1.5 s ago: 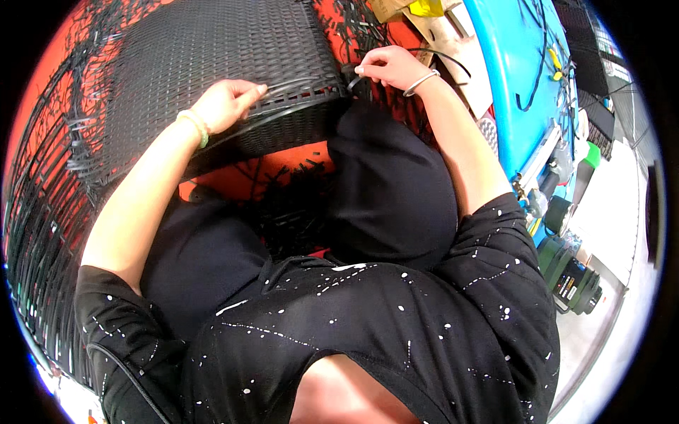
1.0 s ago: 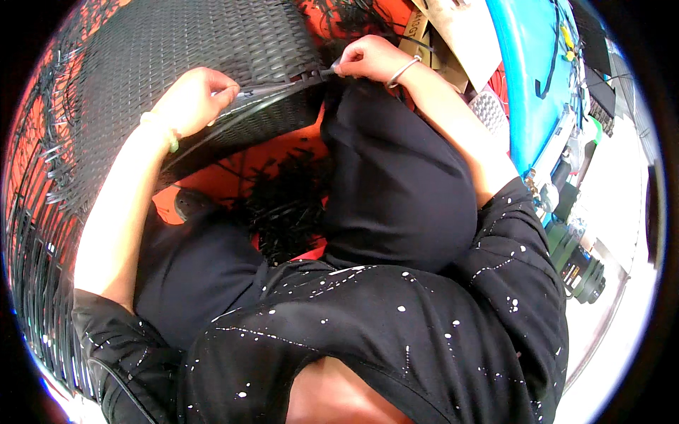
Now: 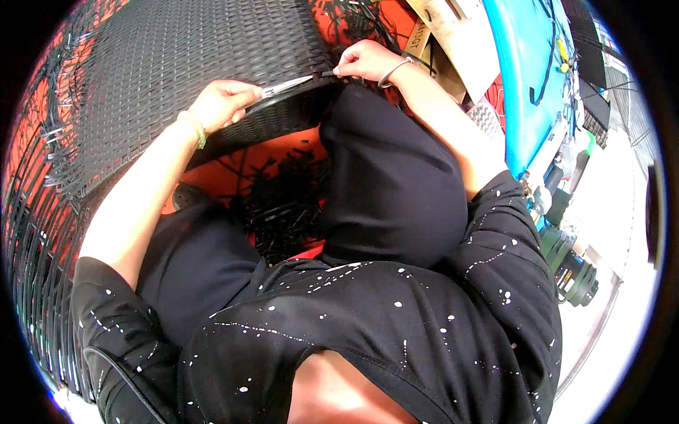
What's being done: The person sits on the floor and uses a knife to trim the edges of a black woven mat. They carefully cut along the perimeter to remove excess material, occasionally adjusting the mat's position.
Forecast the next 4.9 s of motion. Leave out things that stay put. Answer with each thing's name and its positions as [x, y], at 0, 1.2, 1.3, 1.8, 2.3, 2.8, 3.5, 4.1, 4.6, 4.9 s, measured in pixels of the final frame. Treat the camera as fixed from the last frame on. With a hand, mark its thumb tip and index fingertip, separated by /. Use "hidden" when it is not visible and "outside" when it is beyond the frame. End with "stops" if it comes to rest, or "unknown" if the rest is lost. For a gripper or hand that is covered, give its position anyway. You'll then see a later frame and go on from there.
silver metal knife: [278, 88] [278, 86] [277, 86] [276, 86] [277, 86] [265, 82] [265, 86] [277, 83] [266, 92] [249, 89]
left hand: [259, 93]/[262, 97] [257, 93]/[260, 96] [256, 93]/[259, 97] [256, 92]/[260, 97] [256, 91]/[259, 96] [243, 88]/[246, 94] [245, 84]/[243, 84] [258, 80]/[254, 82] [241, 95]/[245, 101] [226, 98]/[231, 102]
right hand: [334, 73]/[342, 74] [333, 75]/[329, 66] [331, 76]/[328, 67] [345, 76]/[343, 68] [344, 68]/[340, 67] [337, 70]/[335, 68] [341, 73]/[336, 74] [341, 73]/[337, 75] [323, 74]/[325, 71] [323, 72]/[324, 66]

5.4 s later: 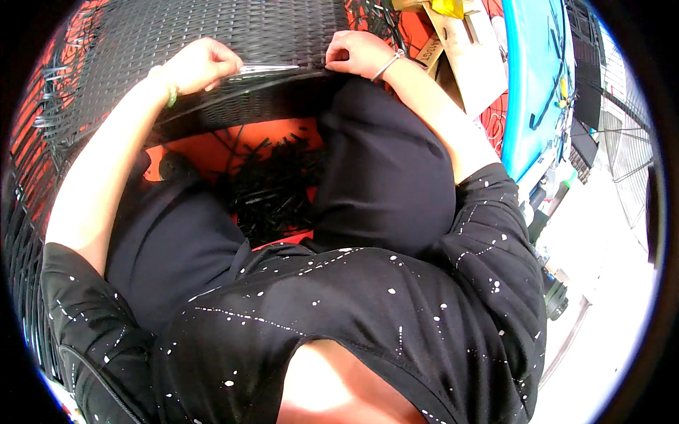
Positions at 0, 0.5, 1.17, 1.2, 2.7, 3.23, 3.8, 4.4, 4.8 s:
left hand: [240, 66]/[236, 76] [252, 60]/[249, 59] [254, 75]/[258, 80] [254, 75]/[258, 80] [243, 77]/[246, 82] [232, 68]/[236, 72] [229, 67]/[230, 73] [241, 62]/[239, 62] [239, 68]/[237, 70]
right hand: [330, 65]/[333, 60] [322, 62]/[323, 61] [324, 65]/[326, 62] [321, 65]/[323, 62] [331, 72]/[335, 67] [319, 64]/[318, 57] [326, 65]/[328, 60] stops

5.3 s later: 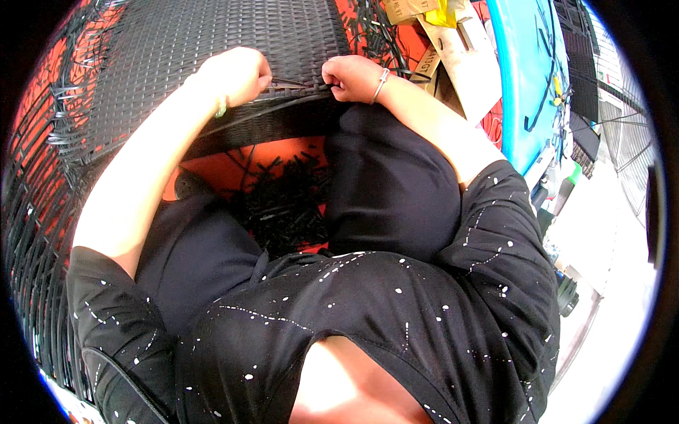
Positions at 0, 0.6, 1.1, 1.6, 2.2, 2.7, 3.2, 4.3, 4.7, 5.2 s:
silver metal knife: [283, 84] [273, 103] [252, 105] [242, 95] [260, 91] [258, 94] [258, 92] [214, 80] [224, 95] [235, 90]
left hand: [265, 79]/[261, 79] [253, 100]/[251, 107] [230, 103]/[230, 110] [224, 95]/[221, 105] [239, 89]/[236, 96] [239, 95]/[240, 101] [236, 96]/[241, 98] [193, 89]/[201, 91] [202, 98]/[204, 104] [216, 92]/[216, 101]
right hand: [335, 86]/[332, 80] [326, 88]/[324, 80] [317, 89]/[318, 85] [288, 85]/[287, 77] [315, 89]/[316, 88] [316, 89]/[318, 90] [307, 90]/[308, 92] [293, 94]/[295, 86] [274, 89]/[276, 84] [288, 88]/[296, 92]

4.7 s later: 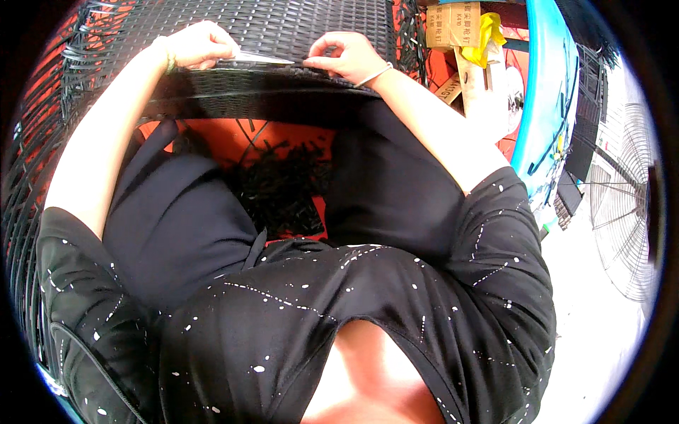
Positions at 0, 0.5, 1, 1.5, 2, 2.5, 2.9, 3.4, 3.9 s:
silver metal knife: [257, 58] [271, 57] [273, 61] [267, 66] [264, 65] [259, 42] [249, 39] [241, 57] [240, 54]
left hand: [234, 54]/[233, 61] [252, 52]/[247, 61] [250, 53]/[244, 61] [242, 63]/[248, 69] [236, 63]/[244, 68] [228, 45]/[233, 53] [222, 42]/[228, 47] [215, 48]/[201, 57] [222, 50]/[209, 60]
right hand: [310, 68]/[313, 64] [324, 71]/[328, 78] [329, 75]/[335, 82] [323, 76]/[331, 82] [315, 78]/[328, 78] [313, 76]/[323, 73] [297, 73]/[302, 64] [295, 70]/[300, 65] [266, 63]/[264, 59]

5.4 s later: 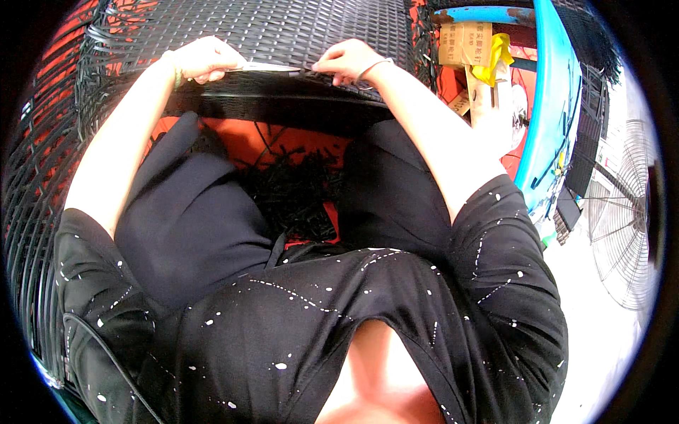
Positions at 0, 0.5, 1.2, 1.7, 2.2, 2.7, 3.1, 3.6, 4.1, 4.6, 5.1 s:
silver metal knife: [264, 67] [248, 47] [229, 58] [239, 60] [241, 62] [236, 62] [208, 31] [207, 51] [194, 60] [198, 57] [209, 57]
left hand: [238, 62]/[242, 69] [225, 48]/[229, 55] [205, 55]/[203, 63] [218, 59]/[216, 68] [216, 59]/[217, 68] [213, 59]/[216, 67] [185, 40]/[193, 42] [183, 53]/[188, 57] [172, 58]/[160, 73] [176, 56]/[171, 65] [189, 59]/[192, 65]
right hand: [312, 71]/[320, 74] [298, 71]/[306, 60] [281, 51]/[287, 46] [286, 68]/[287, 67] [288, 68]/[294, 68] [275, 71]/[283, 69] [271, 71]/[283, 66] [259, 61]/[264, 55] [252, 66]/[255, 57] [243, 63]/[242, 69] [257, 54]/[262, 62]

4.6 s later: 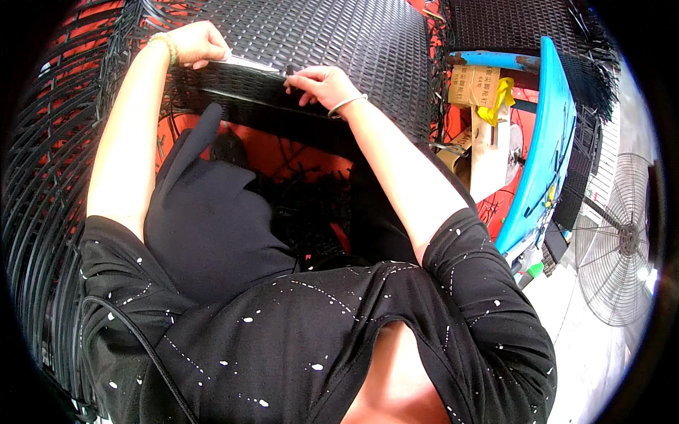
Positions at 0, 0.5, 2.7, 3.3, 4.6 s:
left hand: [226, 55]/[218, 64] [236, 61]/[236, 68] [217, 58]/[218, 65] [221, 56]/[227, 61] [212, 68]/[217, 71]
right hand: [290, 78]/[286, 83] [300, 72]/[301, 81] [300, 74]/[296, 71] [277, 80]/[283, 77] [247, 62]/[254, 49]

